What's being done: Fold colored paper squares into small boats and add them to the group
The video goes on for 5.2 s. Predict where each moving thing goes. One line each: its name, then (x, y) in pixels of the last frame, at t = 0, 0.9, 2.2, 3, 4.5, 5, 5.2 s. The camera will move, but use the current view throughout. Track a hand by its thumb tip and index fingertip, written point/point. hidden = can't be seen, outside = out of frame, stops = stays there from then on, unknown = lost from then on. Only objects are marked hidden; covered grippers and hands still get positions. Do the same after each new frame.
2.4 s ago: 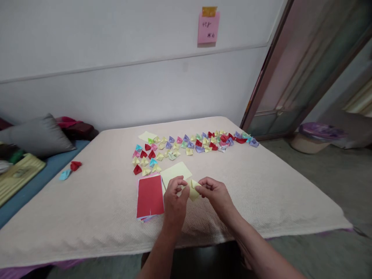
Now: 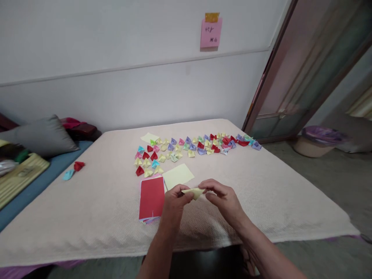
left hand: (194, 192)/(192, 194) (199, 194)/(197, 199) (197, 194)/(197, 200) (197, 195)/(198, 191) (190, 190)/(193, 191) (192, 193)/(194, 196) (190, 193)/(193, 197)
right hand: (204, 193)/(201, 188) (203, 190)/(204, 193) (203, 192)/(201, 197) (202, 195)/(203, 198) (200, 194)/(201, 192) (197, 193)/(200, 196) (196, 196)/(199, 196)

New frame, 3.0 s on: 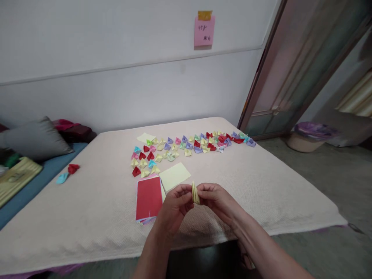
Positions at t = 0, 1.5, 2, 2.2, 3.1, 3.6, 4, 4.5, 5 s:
left hand: (192, 193)/(193, 189) (186, 189)/(189, 190) (188, 192)/(190, 195) (186, 191)/(189, 196) (190, 192)/(195, 193) (188, 195)/(185, 189) (189, 193)/(187, 190) (189, 196)/(189, 198) (190, 196)/(190, 199)

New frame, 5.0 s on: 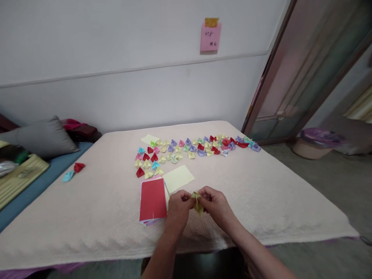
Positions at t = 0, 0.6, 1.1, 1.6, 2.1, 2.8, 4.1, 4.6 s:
small yellow paper boat: (198, 203) (196, 195) (196, 167) (193, 163) stops
pale yellow paper sheet: (178, 178) (178, 178) (178, 178) (178, 178) (177, 177) (190, 189) (193, 181) (196, 191)
left hand: (194, 199)/(194, 202) (193, 192)/(192, 191) (173, 183)/(174, 184) (160, 180)/(163, 182) (156, 178)/(158, 182) (174, 185)/(175, 187) (180, 187)/(175, 183) (188, 191)/(180, 180)
right hand: (199, 198)/(198, 200) (201, 194)/(201, 200) (202, 166)/(201, 169) (197, 163)/(198, 165) (175, 185)/(174, 183) (195, 184)/(192, 188) (206, 184)/(209, 176) (205, 189)/(204, 176)

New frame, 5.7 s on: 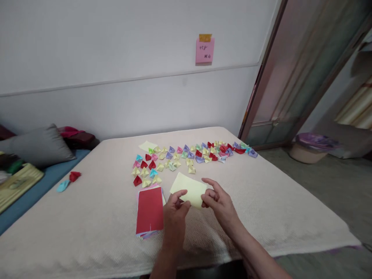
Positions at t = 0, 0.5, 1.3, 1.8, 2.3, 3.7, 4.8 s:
left hand: (189, 201)/(185, 192) (186, 200)/(187, 193) (195, 202)/(192, 195) (189, 200)/(181, 188) (183, 196)/(184, 191) (185, 204)/(188, 196) (183, 201)/(181, 192)
right hand: (203, 195)/(202, 181) (199, 201)/(197, 199) (200, 195)/(207, 196) (203, 193)/(205, 188) (195, 204)/(195, 188) (202, 203)/(198, 193) (202, 201)/(201, 204)

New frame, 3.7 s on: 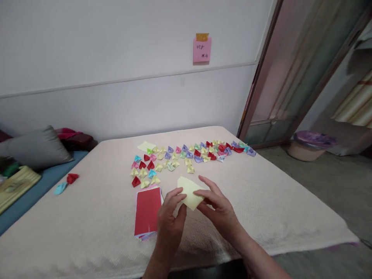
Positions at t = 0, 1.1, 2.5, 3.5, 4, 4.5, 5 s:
pale yellow paper sheet: (191, 193) (193, 191) (194, 190) (190, 195) (188, 199) stops
left hand: (183, 205)/(186, 196) (181, 202)/(179, 192) (190, 202)/(188, 195) (191, 205)/(187, 193) (192, 203)/(187, 193) (190, 202)/(189, 193) (181, 198)/(174, 185)
right hand: (199, 203)/(195, 194) (200, 201)/(198, 204) (199, 196)/(205, 203) (196, 203)/(196, 191) (198, 200)/(198, 188) (197, 199)/(199, 194) (201, 198)/(200, 196)

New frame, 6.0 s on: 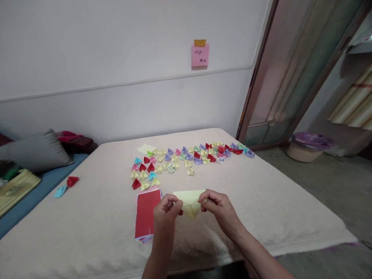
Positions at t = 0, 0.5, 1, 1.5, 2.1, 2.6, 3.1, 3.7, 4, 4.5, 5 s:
pale yellow paper sheet: (191, 202) (191, 201) (191, 200) (191, 200) (192, 213) (188, 210) (194, 213) (191, 205) (191, 209) stops
left hand: (180, 201)/(180, 204) (184, 203)/(182, 199) (183, 201)/(181, 199) (182, 202)/(183, 203) (189, 205)/(190, 211) (179, 200)/(179, 199) (193, 211)/(194, 209) (191, 204)/(193, 208) (183, 201)/(182, 197) (184, 202)/(184, 198) (184, 202)/(187, 204)
right hand: (204, 204)/(200, 203) (201, 200)/(200, 197) (202, 197)/(201, 194) (203, 196)/(203, 199) (198, 204)/(198, 206) (206, 207)/(197, 203) (201, 201)/(200, 200) (195, 203)/(197, 197) (193, 209)/(191, 202) (191, 209)/(189, 208) (191, 210)/(188, 208)

